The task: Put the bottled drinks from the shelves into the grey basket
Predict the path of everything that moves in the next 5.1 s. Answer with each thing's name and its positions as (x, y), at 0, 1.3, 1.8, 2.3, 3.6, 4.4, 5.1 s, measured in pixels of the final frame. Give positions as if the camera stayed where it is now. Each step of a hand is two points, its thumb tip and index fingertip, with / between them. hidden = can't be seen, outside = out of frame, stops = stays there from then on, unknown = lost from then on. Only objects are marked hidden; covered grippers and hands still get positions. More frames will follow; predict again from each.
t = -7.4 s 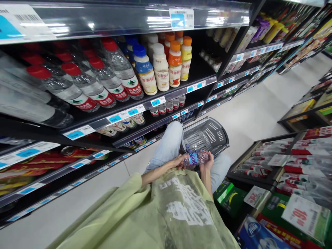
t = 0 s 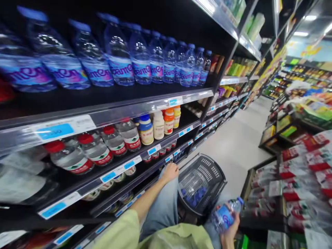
blue-capped Ganten water bottle: (226, 216) (193, 206) (197, 202) (199, 201) (200, 206) stops
left hand: (177, 169)/(178, 172) (194, 225)/(199, 216) (196, 223)/(196, 209) (192, 219)/(196, 216) (199, 228)/(197, 213) (199, 222)/(198, 217) (199, 228)/(196, 217)
right hand: (236, 210)/(227, 204) (192, 197)/(192, 194) (202, 188)/(198, 190) (206, 188)/(202, 188) (209, 187)/(206, 191) stops

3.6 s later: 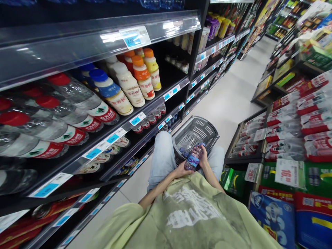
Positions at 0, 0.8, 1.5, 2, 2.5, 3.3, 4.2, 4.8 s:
left hand: (193, 172)/(191, 164) (192, 170)/(192, 166) (194, 173)/(191, 166) (193, 172)/(190, 163) (193, 172)/(190, 164) (194, 172)/(191, 165) (190, 168)/(193, 167) (185, 159)/(190, 169)

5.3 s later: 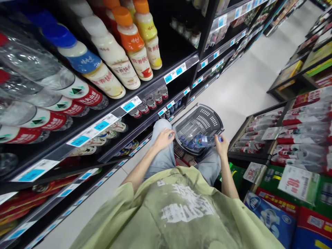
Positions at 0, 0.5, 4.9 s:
blue-capped Ganten water bottle: (207, 141) (207, 128) hidden
left hand: (174, 136)/(176, 135) (173, 126)/(173, 128) unknown
right hand: (215, 134)/(216, 140) (209, 123)/(212, 124) outside

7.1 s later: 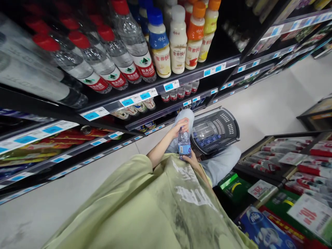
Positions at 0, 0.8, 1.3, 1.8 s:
right hand: (181, 157)/(183, 148) (183, 154)/(192, 147) (196, 147)/(185, 152) (186, 151)/(192, 146)

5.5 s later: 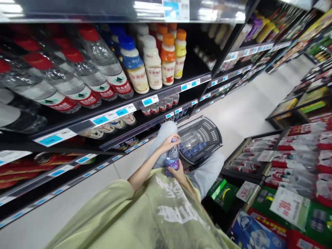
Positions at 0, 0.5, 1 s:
blue-capped Ganten water bottle: (173, 157) (178, 158) (183, 158)
left hand: (182, 140)/(179, 138) (188, 149)/(185, 150) unknown

